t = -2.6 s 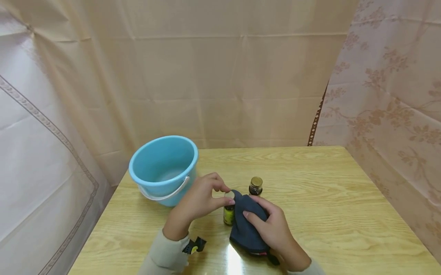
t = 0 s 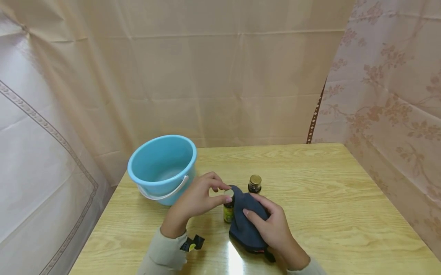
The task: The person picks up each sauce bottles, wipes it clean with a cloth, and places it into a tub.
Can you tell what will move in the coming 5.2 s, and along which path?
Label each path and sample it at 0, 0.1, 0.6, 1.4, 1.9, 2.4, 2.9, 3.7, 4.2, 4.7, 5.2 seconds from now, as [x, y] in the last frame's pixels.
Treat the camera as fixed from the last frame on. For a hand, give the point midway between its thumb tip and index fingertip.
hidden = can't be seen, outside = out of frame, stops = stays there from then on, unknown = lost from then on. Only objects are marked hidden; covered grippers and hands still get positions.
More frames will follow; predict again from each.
dark gray cloth: [248, 220] [248, 220] [247, 228] [246, 229] [248, 222] [249, 219] [249, 220] [247, 227] [247, 228] [248, 226] [249, 220]

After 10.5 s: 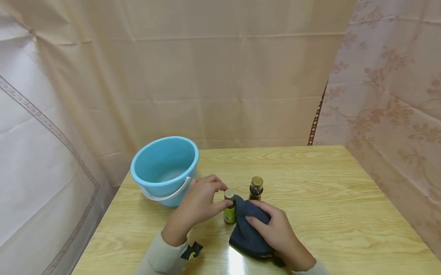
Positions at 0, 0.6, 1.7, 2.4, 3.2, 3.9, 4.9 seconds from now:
small sauce bottle with yellow-green label: [229, 209] [230, 209] [229, 213] [221, 200] [195, 157] [175, 146] [167, 162]
dark gray cloth: [250, 228] [264, 225] [299, 211] [305, 206] [304, 206] stops
left hand: [231, 197] [232, 196] [231, 201] [223, 186] [193, 138] [174, 127] [163, 150]
right hand: [247, 209] [266, 207] [310, 198] [315, 193] [313, 192] [312, 193] [309, 194]

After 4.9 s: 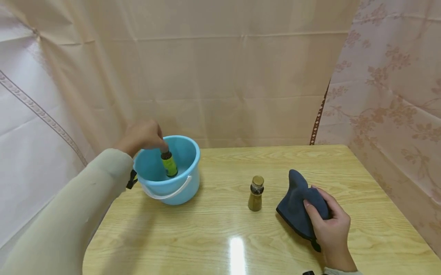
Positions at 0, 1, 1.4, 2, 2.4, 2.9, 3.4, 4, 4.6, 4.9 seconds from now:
left hand: [165, 149] [170, 157] [171, 161] [171, 158] [178, 142] [207, 145] [244, 168] [262, 181] stops

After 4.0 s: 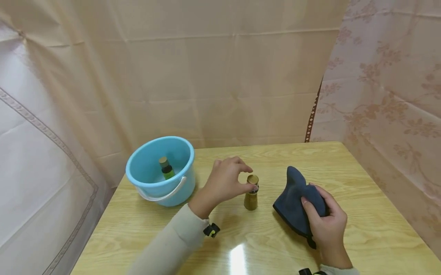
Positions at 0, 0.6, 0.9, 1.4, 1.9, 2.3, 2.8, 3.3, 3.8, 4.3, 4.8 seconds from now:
brown sauce bottle with gold cap: [252, 194] [251, 193] [251, 193] [250, 194] [242, 200] [240, 206] stops
dark gray cloth: [299, 205] [298, 205] [297, 205] [296, 206] [294, 207] [291, 208] [288, 209] [278, 209] [264, 207] [259, 212] [259, 216]
left hand: [256, 180] [257, 182] [256, 181] [255, 183] [247, 188] [244, 194] stops
right hand: [307, 191] [306, 192] [305, 192] [304, 192] [301, 193] [298, 194] [293, 195] [281, 194] [264, 190] [259, 195] [257, 199]

